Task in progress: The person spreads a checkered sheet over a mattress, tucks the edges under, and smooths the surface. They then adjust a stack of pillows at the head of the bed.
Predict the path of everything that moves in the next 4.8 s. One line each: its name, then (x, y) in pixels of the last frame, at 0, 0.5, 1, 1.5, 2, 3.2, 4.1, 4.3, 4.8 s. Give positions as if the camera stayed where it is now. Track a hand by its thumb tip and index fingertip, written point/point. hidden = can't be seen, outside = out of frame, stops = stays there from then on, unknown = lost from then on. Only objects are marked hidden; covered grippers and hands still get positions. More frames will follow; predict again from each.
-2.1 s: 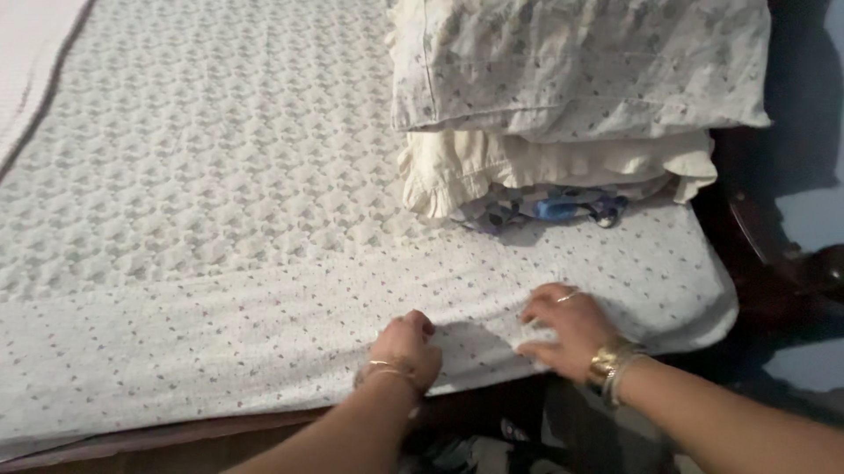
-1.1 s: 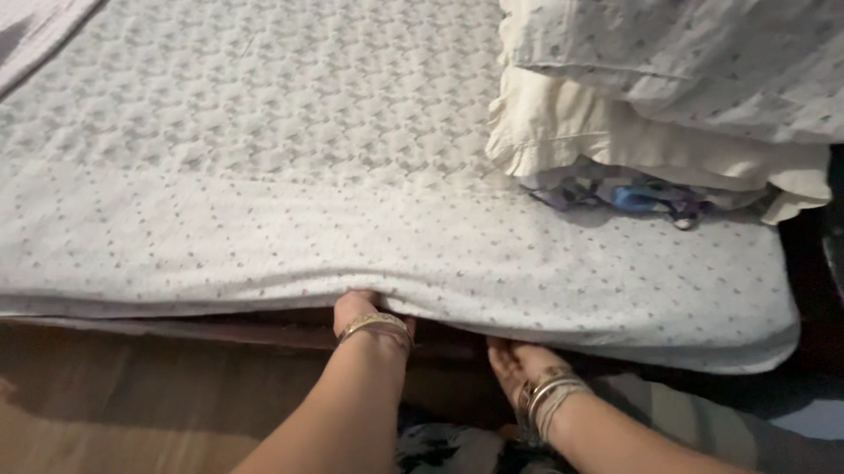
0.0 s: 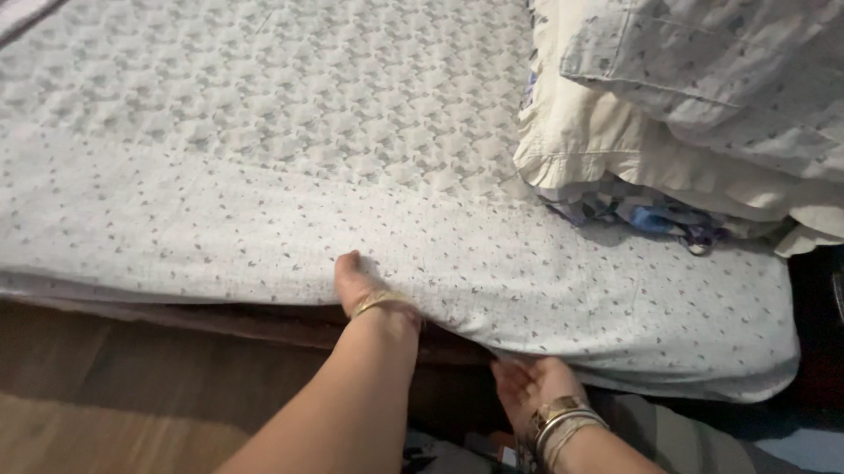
white checkered sheet: (20, 13) (20, 13) (20, 13) (20, 13) (20, 13) (20, 13) outside outside outside
grey patterned bedsheet: (343, 151) (323, 147) (350, 141) (407, 86) hidden hidden hidden hidden hidden
left hand: (353, 251)/(375, 260) (315, 251)/(336, 259) (404, 268)/(334, 335) (444, 335)/(413, 279) (333, 244)/(334, 177) outside outside outside outside
right hand: (541, 359)/(516, 351) (582, 332)/(555, 315) (666, 334)/(622, 325) (705, 328)/(735, 353) (493, 253)/(509, 234) (56, 193)/(67, 213) outside outside outside/(9, 222)

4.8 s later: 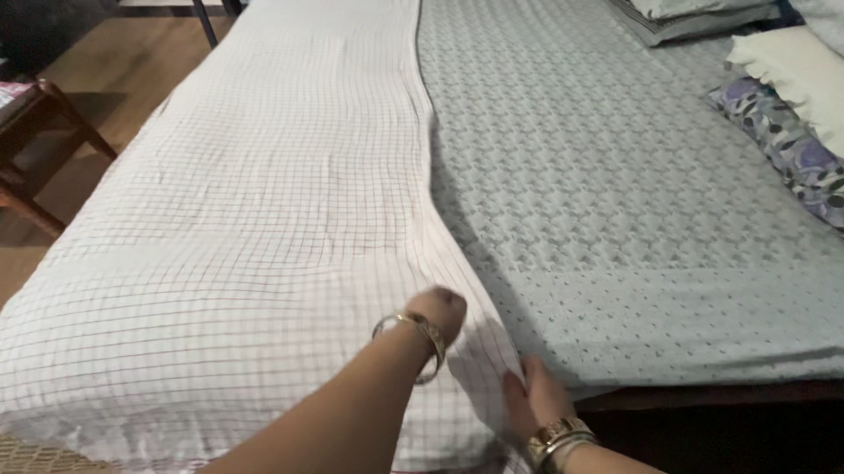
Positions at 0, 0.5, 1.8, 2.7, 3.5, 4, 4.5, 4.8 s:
white checkered sheet: (290, 184) (289, 207) (250, 250) (252, 229) (268, 219) (269, 212) (283, 229) (291, 227)
grey patterned bedsheet: (600, 178) (600, 178) (534, 265) (577, 171) stops
left hand: (461, 299)/(458, 305) (427, 371)/(417, 379) (336, 369)/(344, 366) (299, 358)/(281, 358) (459, 399)/(463, 405) (344, 375)/(331, 353) (326, 408)/(327, 372) (320, 401)/(318, 371)
right hand: (507, 372)/(518, 365) (398, 438)/(391, 427) (579, 354)/(539, 388) (454, 344)/(472, 292) (432, 293)/(425, 318) (500, 335)/(521, 332) (518, 364)/(531, 368) (509, 352)/(528, 356)

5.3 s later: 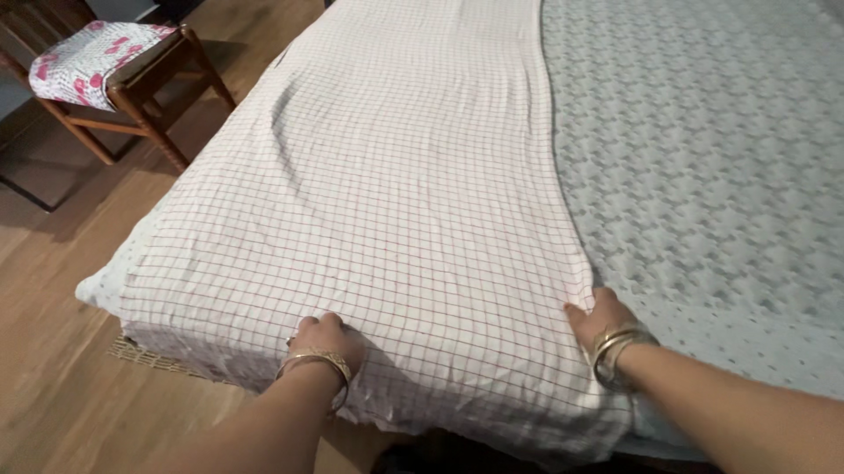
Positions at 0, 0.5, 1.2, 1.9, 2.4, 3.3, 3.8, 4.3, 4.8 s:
white checkered sheet: (396, 184) (397, 180) (404, 190) (436, 190) (426, 193) stops
left hand: (351, 335)/(334, 327) (180, 288)/(138, 290) (114, 260)/(81, 268) (288, 208)/(274, 186) (310, 207)/(306, 200) (322, 176)/(297, 159) (330, 187)/(310, 168) (327, 171)/(305, 149) (383, 120)/(367, 98)
right hand: (571, 309)/(603, 296) (462, 305)/(466, 267) (362, 302)/(372, 268) (533, 244)/(577, 229) (464, 212)/(483, 190) (379, 166)/(382, 142) (457, 140)/(484, 126) (495, 153)/(520, 134) (550, 163)/(576, 155)

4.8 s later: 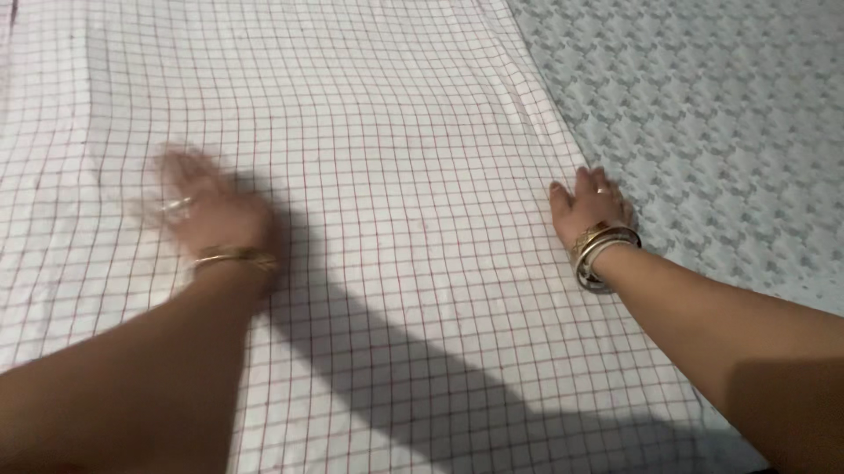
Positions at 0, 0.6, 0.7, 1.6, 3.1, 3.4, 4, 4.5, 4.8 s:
left hand: (249, 186)/(196, 148) (379, 186)/(345, 146) (387, 194)/(353, 154) (411, 220)/(380, 174) (411, 205)/(379, 159) (376, 175)/(341, 138) (431, 287)/(400, 241) (428, 273)/(395, 221) (420, 254)/(391, 201)
right hand: (549, 184)/(576, 158) (485, 136)/(514, 95) (416, 175)/(409, 132) (472, 81)/(497, 53) (441, 194)/(462, 152) (507, 166)/(537, 140) (554, 250)/(575, 213) (590, 265)/(607, 228) (576, 257)/(596, 219)

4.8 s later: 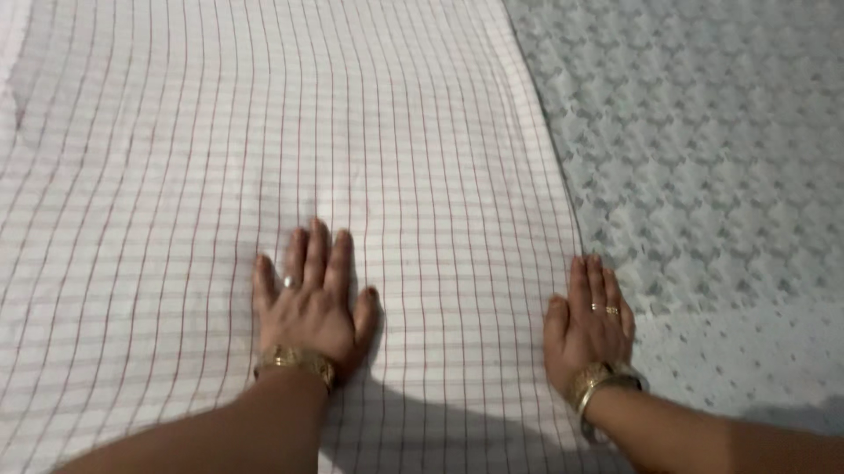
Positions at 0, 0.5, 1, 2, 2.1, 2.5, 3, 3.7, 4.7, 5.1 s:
white checkered sheet: (283, 178) (283, 178) (283, 178) (283, 178) (283, 178) (283, 178) (283, 178) (362, 163) (418, 223) (378, 166)
left hand: (369, 287)/(344, 222) (377, 349)/(337, 292) outside (484, 441)/(480, 399) (484, 449)/(475, 418) outside outside outside outside outside
right hand: (557, 301)/(585, 259) (559, 308)/(578, 263) outside/(538, 422) (727, 391)/(752, 357) (711, 402)/(739, 362) (515, 438)/(496, 380) outside/(347, 427) outside/(233, 463) outside outside

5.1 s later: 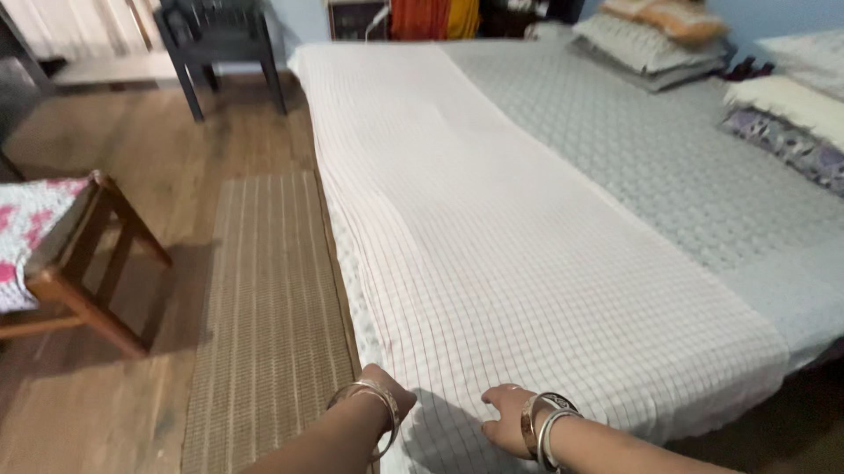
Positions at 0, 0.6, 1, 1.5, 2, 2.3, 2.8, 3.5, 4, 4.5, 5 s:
white checkered sheet: (488, 224) (492, 197) (492, 197) (460, 200) (464, 200) (452, 202) (440, 184) (468, 194) (462, 195) stops
left hand: (409, 399)/(384, 405) (364, 313)/(369, 298) (361, 250)/(367, 256) (380, 251)/(376, 265) (373, 264)/(376, 256) (359, 269)/(370, 265) (363, 213)/(359, 231) (338, 198)/(345, 212) (326, 201)/(333, 203) (327, 195)/(332, 201) (326, 196)/(329, 198)
right hand: (482, 430)/(485, 399) (447, 335)/(449, 341) (409, 301)/(409, 309) (375, 307)/(394, 309) (387, 312)/(395, 317) (379, 294)/(386, 303) (352, 230)/(366, 224) (333, 243)/(347, 213) (335, 224)/(339, 197) (334, 213)/(341, 190) (338, 190)/(351, 172)

